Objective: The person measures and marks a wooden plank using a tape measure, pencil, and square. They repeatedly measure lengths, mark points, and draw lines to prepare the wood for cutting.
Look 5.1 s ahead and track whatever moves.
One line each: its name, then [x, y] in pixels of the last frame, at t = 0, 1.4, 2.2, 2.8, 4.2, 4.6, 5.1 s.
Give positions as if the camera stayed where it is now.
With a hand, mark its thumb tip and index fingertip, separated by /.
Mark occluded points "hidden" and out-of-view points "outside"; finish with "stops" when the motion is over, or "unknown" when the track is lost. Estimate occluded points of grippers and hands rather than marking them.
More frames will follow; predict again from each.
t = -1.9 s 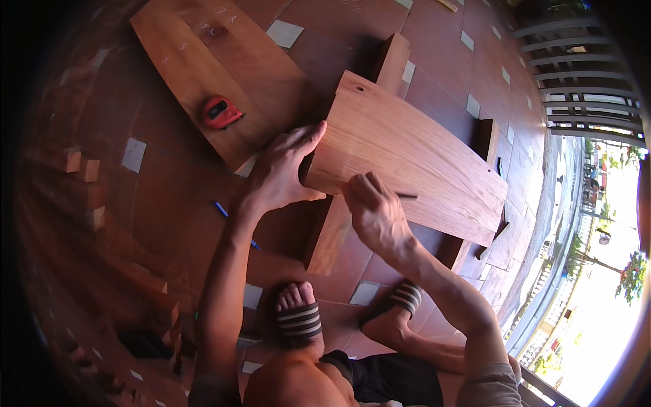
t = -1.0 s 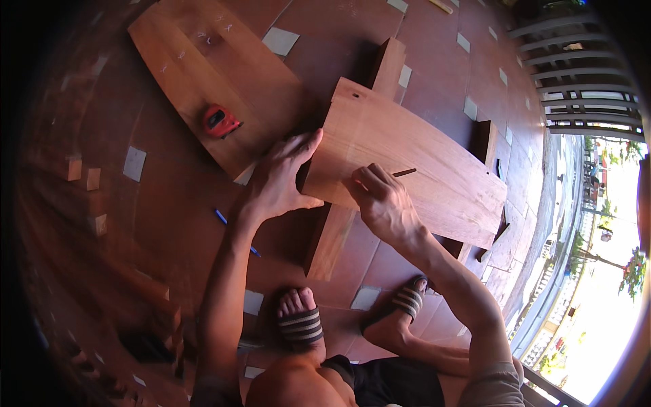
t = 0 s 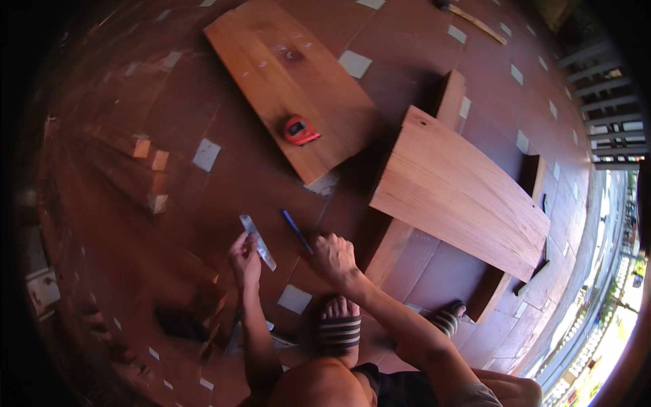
red tape measure: [299, 130] [363, 124] [373, 135] [374, 138] [378, 142] [378, 142] [390, 146]
blue pen: [297, 231] [518, 224] [483, 199] [489, 207] [491, 208] [501, 212] [466, 174]
thin flat metal blade: [258, 242] [256, 198] stops
left hand: [253, 234]/[252, 228] [364, 131]/[365, 128] [381, 139]/[380, 135] stops
right hand: [310, 251]/[318, 247] [503, 208]/[503, 206] [467, 186]/[470, 185] [475, 194]/[479, 194] [477, 196]/[481, 195] [496, 191]/[498, 181] [435, 166]/[430, 163]

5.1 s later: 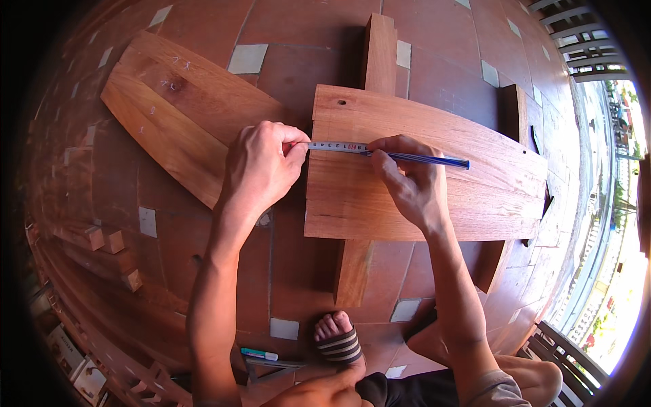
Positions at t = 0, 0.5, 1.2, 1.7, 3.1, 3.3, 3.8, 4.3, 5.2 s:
red tape measure: [313, 147] [313, 147] [312, 147] [312, 147] [312, 147] [278, 134] [282, 134] [291, 138] [299, 139]
blue pen: [419, 159] [414, 158] [414, 161] [409, 163] [454, 186] [463, 173] [414, 169] [405, 167] [406, 167]
left hand: [300, 144]/[301, 139] [299, 144]/[299, 139] [301, 145]/[301, 141] [300, 145]/[300, 141] [299, 144]/[298, 140] [290, 133]/[289, 132] [296, 133]/[296, 130] [301, 137]/[300, 132] [306, 137]/[304, 131]
right hand: [376, 154]/[371, 151] [371, 153]/[367, 149] [373, 153]/[367, 150] [370, 156]/[365, 151] [417, 147]/[411, 132] [449, 149]/[449, 138] [398, 146]/[399, 140] [386, 143]/[389, 137] [389, 142]/[390, 138]

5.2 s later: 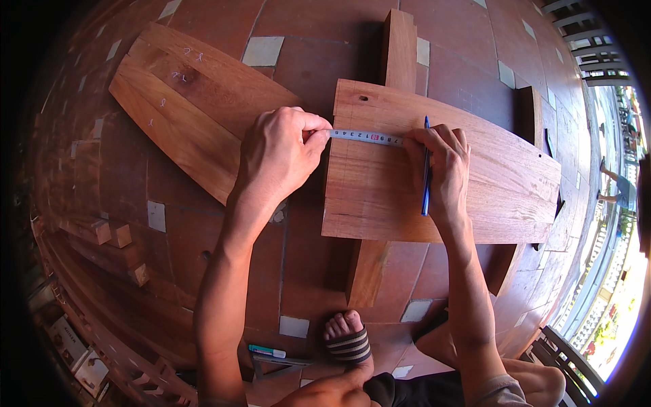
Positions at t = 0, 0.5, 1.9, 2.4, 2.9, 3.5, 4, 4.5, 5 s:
red tape measure: [317, 134] [319, 134] [334, 134] [334, 134] [335, 135] [335, 138] [334, 134] [335, 134] [329, 134]
blue pen: [426, 167] [461, 174] [433, 161] [431, 163] [432, 160] [432, 163] [431, 161] [430, 161] [456, 177]
right hand: [410, 141]/[411, 136] [436, 136]/[437, 109] [397, 150]/[393, 144] [397, 152]/[392, 144] [398, 151]/[393, 144] [399, 153]/[393, 147] [398, 152]/[392, 144] [397, 150]/[393, 141] [431, 164]/[422, 154]

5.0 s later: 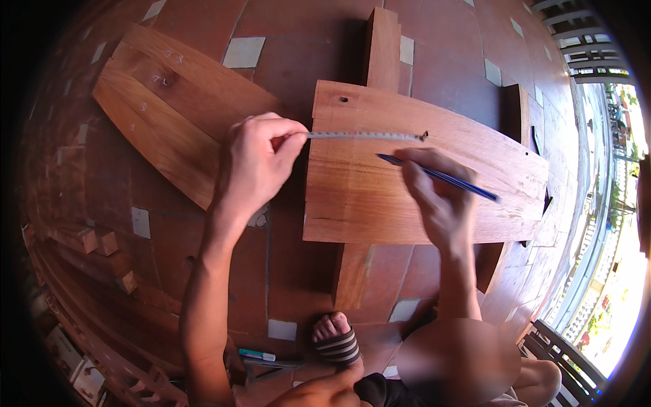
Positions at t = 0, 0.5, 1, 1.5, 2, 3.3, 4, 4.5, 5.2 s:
red tape measure: [309, 135] [169, 221] [197, 240] [205, 264] stops
blue pen: [439, 176] hidden hidden hidden [473, 94] [464, 96] [465, 96] [467, 81] [335, 203]
dark metal carpenter's square: [548, 201] [548, 201] [535, 222] [543, 125] [383, 114] [370, 125] [370, 126] [370, 125] [371, 114]
left hand: [300, 132]/[297, 128] [163, 194]/[165, 187] [205, 241]/[199, 241] [285, 243]/[302, 239] [366, 244]/[370, 252] [361, 235]/[368, 249] [361, 236]/[368, 247] [360, 236]/[369, 245] [360, 234]/[371, 240]
right hand: [414, 163]/[404, 153] [554, 212]/[559, 219] [533, 211]/[529, 215] [568, 150]/[574, 133] [455, 108]/[450, 80] [443, 107]/[438, 80] [443, 108]/[439, 79] [434, 82]/[411, 76] [331, 233]/[338, 217]

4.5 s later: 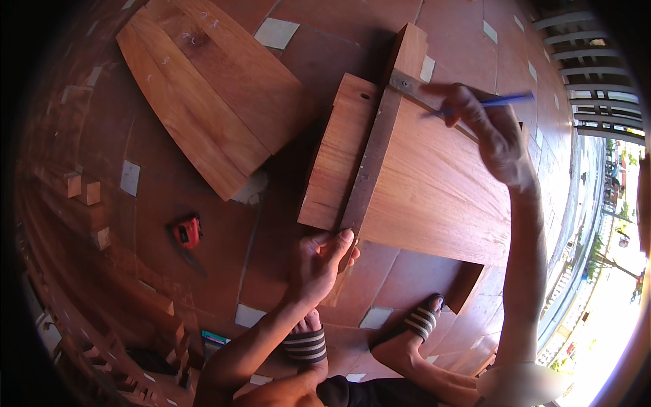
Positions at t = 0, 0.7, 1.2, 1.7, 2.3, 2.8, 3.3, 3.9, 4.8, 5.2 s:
red tape measure: [186, 232] [186, 232] [186, 232] [186, 232] [186, 232] [186, 232] [186, 232] [186, 232] [191, 232] [182, 217]
blue pen: [482, 104] [335, 193] [338, 186] [358, 126] [386, 47] [337, 172] [331, 179] [386, 43] hidden hidden
dark metal carpenter's square: [382, 127] [386, 117] [388, 115] [407, 87] [383, 128] [390, 107] [388, 114] [387, 125] [541, 52] [562, 213]
left hand: [351, 232]/[356, 244] [351, 230]/[359, 240] [350, 229]/[359, 241] [351, 231]/[356, 244] [350, 231]/[356, 245] [350, 231]/[356, 244] [348, 230]/[355, 243] [348, 230]/[355, 244] [211, 220]/[195, 204] [203, 221]/[191, 207]
right hand: [454, 97]/[432, 90] [325, 222]/[334, 208] [328, 211]/[335, 199] [348, 159]/[360, 147] [373, 66]/[381, 58] [327, 196]/[336, 184] [328, 202]/[337, 189] [376, 62]/[382, 55] [580, 125]/[581, 118] [550, 247]/[550, 252]

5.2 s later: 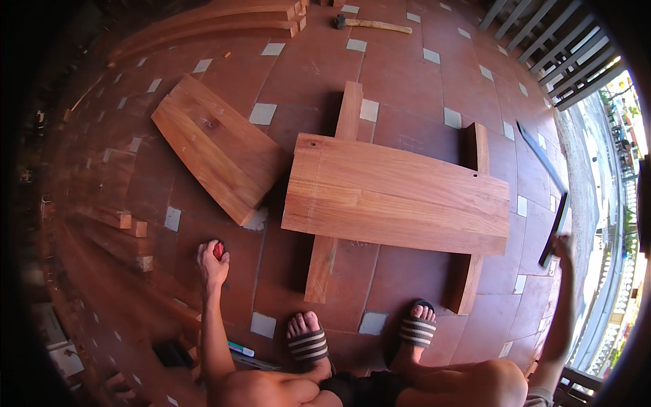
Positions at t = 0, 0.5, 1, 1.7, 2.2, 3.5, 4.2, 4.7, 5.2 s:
red tape measure: [218, 250] [221, 250] [281, 273] [276, 186] [285, 163] [292, 169] stops
blue pen: hidden hidden [522, 247] [463, 209] [480, 195] [488, 197] stops
dark metal carpenter's square: [558, 188] [530, 250] [511, 233] stops
left hand: [233, 252]/[224, 242] [222, 250]/[221, 258] [291, 274]/[283, 271] [281, 193]/[281, 186] [287, 164]/[288, 159] stops
right hand: [563, 230]/[566, 234] [518, 274]/[521, 279] [517, 241]/[516, 230] [441, 222]/[437, 215] [464, 196]/[466, 194] [472, 201]/[473, 199] stops

